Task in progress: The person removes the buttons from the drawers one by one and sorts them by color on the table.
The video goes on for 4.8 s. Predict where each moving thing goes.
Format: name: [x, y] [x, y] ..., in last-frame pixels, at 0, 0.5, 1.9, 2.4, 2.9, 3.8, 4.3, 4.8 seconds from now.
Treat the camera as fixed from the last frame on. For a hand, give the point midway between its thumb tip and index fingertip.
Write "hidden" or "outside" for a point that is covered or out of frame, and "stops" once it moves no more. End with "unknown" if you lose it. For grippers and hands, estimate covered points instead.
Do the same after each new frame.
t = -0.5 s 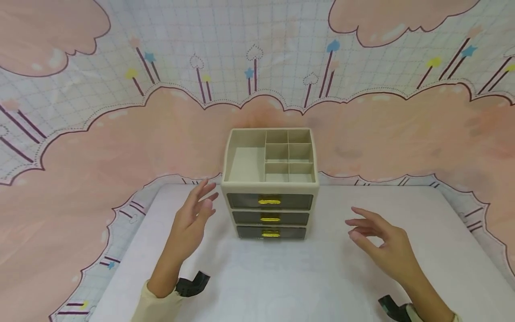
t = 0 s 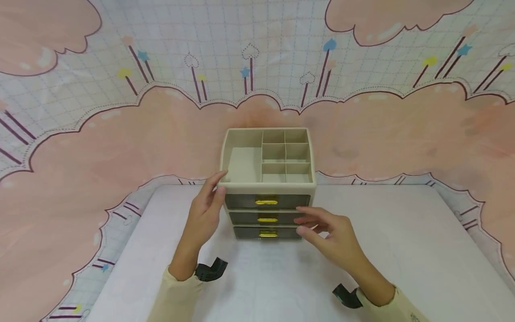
smoky clear drawer with gold handle: [266, 202] [266, 202] [267, 203] [265, 209] [266, 219] [265, 227] stops
right hand: [292, 220] [264, 207] [261, 206] [261, 216] [263, 231] [261, 249] [272, 244] [252, 211]

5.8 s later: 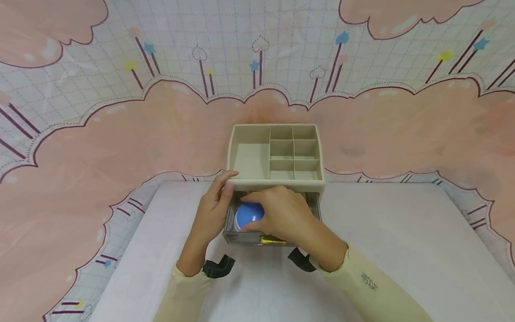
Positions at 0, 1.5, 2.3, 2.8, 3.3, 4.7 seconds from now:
blue button with white base: [252, 217] [252, 213] [257, 209] [277, 209] [325, 202] [351, 201]
right hand: [237, 216] [241, 216] [246, 207] [268, 205] [315, 197] [343, 195]

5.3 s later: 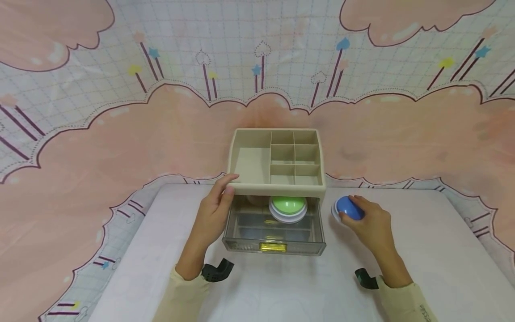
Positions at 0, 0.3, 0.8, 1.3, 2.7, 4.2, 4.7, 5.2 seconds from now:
blue button with white base: [348, 210] [348, 210] [347, 215] [344, 218] [337, 220] stops
right hand: [340, 204] [339, 205] [338, 209] [337, 213] [330, 216] [291, 206] [277, 211] [271, 211]

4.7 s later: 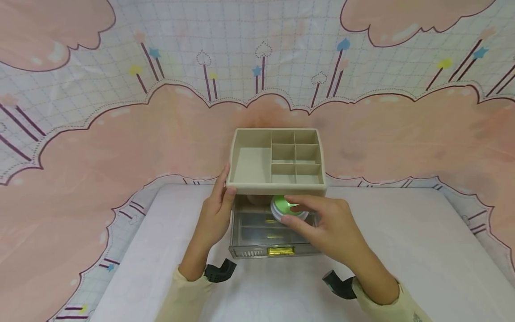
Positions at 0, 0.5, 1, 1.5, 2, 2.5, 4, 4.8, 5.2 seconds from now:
green button with white base: [288, 208] [288, 209] [288, 209] [287, 209] [285, 211] [279, 218] [280, 217] [346, 196] [359, 208]
right hand: [278, 211] [273, 211] [266, 212] [269, 213] [263, 214] [264, 220] [265, 216] [335, 194] [348, 204]

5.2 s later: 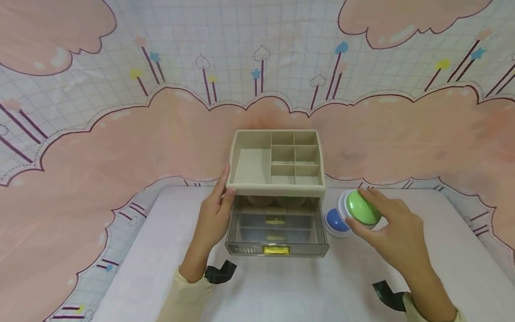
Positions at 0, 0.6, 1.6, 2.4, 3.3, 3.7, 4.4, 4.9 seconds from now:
green button with white base: [360, 209] [358, 233] [353, 248] [351, 252] stops
right hand: [348, 205] [344, 229] [337, 246] [337, 255] [337, 255] [338, 251] [338, 241] [332, 233]

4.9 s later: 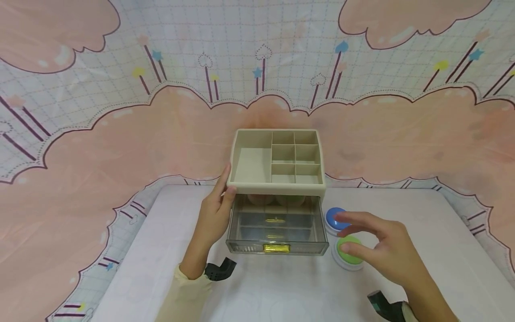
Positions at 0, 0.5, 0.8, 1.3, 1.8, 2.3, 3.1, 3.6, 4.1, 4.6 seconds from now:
smoky clear drawer with gold handle: [277, 231] [277, 231] [277, 231] [277, 231] [277, 229] [278, 228] [277, 222] [276, 218] [276, 213] [277, 213]
right hand: [332, 231] [310, 242] [303, 248] [299, 247] [298, 243] [299, 238] [295, 228] [294, 225] [292, 213] [292, 211]

